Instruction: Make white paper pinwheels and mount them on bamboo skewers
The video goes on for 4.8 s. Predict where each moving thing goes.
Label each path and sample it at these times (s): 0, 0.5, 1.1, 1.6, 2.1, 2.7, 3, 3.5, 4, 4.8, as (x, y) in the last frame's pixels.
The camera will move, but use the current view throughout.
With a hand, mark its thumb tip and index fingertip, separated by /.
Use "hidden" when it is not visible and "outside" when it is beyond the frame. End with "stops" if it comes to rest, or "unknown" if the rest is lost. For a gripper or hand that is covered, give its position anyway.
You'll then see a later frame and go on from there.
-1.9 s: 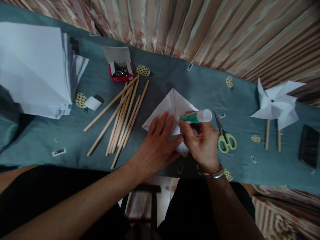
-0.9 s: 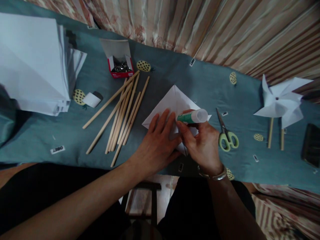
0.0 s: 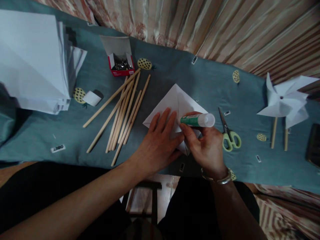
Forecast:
green and white glue stick: (197, 121) (197, 122) (195, 121) (195, 118) (198, 117) (199, 119) (197, 120) (219, 117) (216, 126) (202, 138)
white glue stick cap: (92, 99) (92, 99) (92, 99) (92, 99) (92, 99) (92, 99) (92, 99) (92, 99) (88, 98) (148, 131)
left hand: (179, 152)/(183, 134) (179, 153)/(184, 134) (179, 153)/(182, 135) (180, 152)/(183, 134) (179, 153)/(184, 133) (179, 152)/(184, 134) (179, 153)/(184, 135) (178, 152)/(190, 133) (101, 100)/(94, 79) (155, 142)/(154, 124)
right hand: (183, 126)/(184, 117) (183, 127)/(185, 118) (182, 127)/(183, 118) (181, 124)/(182, 118) (183, 122)/(184, 115) (183, 124)/(186, 117) (181, 126)/(183, 120) (214, 115)/(207, 113) (227, 115)/(198, 118) (206, 134)/(193, 127)

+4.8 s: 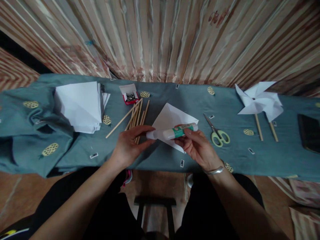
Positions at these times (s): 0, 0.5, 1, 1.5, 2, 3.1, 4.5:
green and white glue stick: (180, 131) (174, 133) (171, 136) (129, 111) (117, 114) stops
white glue stick cap: (151, 135) (154, 136) (155, 139) (116, 119) (106, 122) stops
left hand: (156, 140)/(155, 130) (158, 142)/(157, 132) (159, 143)/(160, 135) (125, 121)/(123, 114) (113, 121)/(109, 117) (175, 143)/(176, 143) (172, 134)/(176, 135)
right hand: (184, 129)/(179, 128) (177, 134)/(175, 130) (171, 139)/(170, 133) (176, 137)/(173, 129) (191, 135)/(188, 130) (189, 145)/(183, 137) (184, 136)/(176, 131)

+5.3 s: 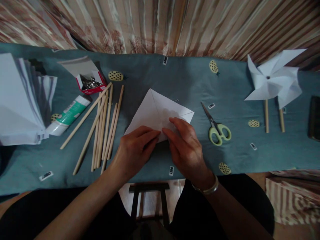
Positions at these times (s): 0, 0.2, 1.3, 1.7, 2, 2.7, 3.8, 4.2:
white paper square (pinwheel sheet): (159, 120) (159, 120) (159, 120) (159, 120) (161, 122) (160, 128) (157, 128) (157, 128)
left hand: (156, 137)/(161, 135) (157, 137)/(161, 135) (156, 138)/(162, 136) (157, 140)/(161, 136) (156, 142)/(161, 137) (137, 132)/(150, 130) (161, 154)/(163, 154) (160, 155)/(167, 146)
right hand: (174, 139)/(162, 131) (173, 139)/(161, 129) (168, 137)/(157, 126) (170, 138)/(157, 128) (186, 120)/(183, 101) (187, 127)/(183, 127) (175, 141)/(172, 139) (171, 137)/(168, 137)

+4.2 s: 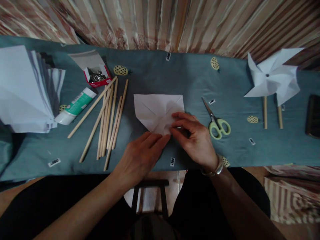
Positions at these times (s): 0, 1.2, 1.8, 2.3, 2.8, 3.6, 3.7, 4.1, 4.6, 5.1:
white paper square (pinwheel sheet): (159, 119) (159, 119) (159, 119) (158, 119) (160, 117) (164, 124) (164, 124) (168, 126) (165, 127) (164, 126)
left hand: (162, 145)/(169, 137) (163, 145)/(166, 144) (164, 146)/(165, 148) (165, 147)/(165, 147) (164, 146)/(166, 145) (148, 131)/(153, 126) (163, 148)/(162, 141) (169, 152)/(167, 148) (166, 149)/(165, 149) (166, 154)/(173, 147)
right hand: (172, 129)/(170, 129) (171, 130)/(165, 128) (165, 132)/(154, 124) (167, 132)/(154, 122) (176, 101)/(171, 86) (185, 131)/(186, 119) (185, 135)/(187, 122) (198, 137)/(191, 129) (182, 141)/(176, 136) (176, 136)/(172, 133)

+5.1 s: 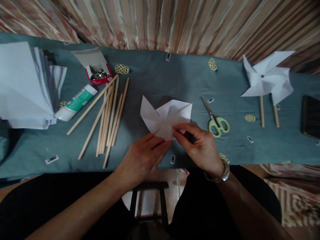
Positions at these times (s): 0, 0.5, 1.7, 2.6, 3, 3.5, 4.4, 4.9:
left hand: (166, 151)/(173, 143) (167, 149)/(171, 144) (165, 146)/(171, 143) (165, 146)/(170, 142) (164, 147)/(170, 143) (164, 148)/(165, 150) (157, 142)/(162, 138) (154, 134)/(161, 129)
right hand: (176, 133)/(172, 130) (175, 134)/(170, 132) (173, 133)/(165, 129) (172, 133)/(163, 129) (169, 134)/(161, 127) (164, 135)/(154, 126) (190, 110)/(186, 99) (189, 139)/(191, 125)

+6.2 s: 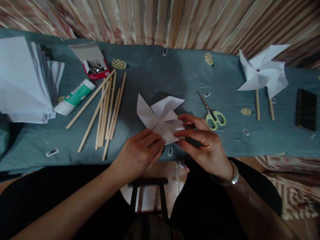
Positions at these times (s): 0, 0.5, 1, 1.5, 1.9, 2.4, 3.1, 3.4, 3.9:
left hand: (163, 146)/(164, 145) (164, 148)/(166, 138) (162, 147)/(166, 140) (160, 146)/(164, 139) stops
right hand: (178, 139)/(173, 137) (171, 132)/(169, 132) (168, 129)/(167, 129) (168, 128)/(166, 128) (168, 130)/(165, 129) (170, 131)/(162, 128) (173, 130)/(163, 123) stops

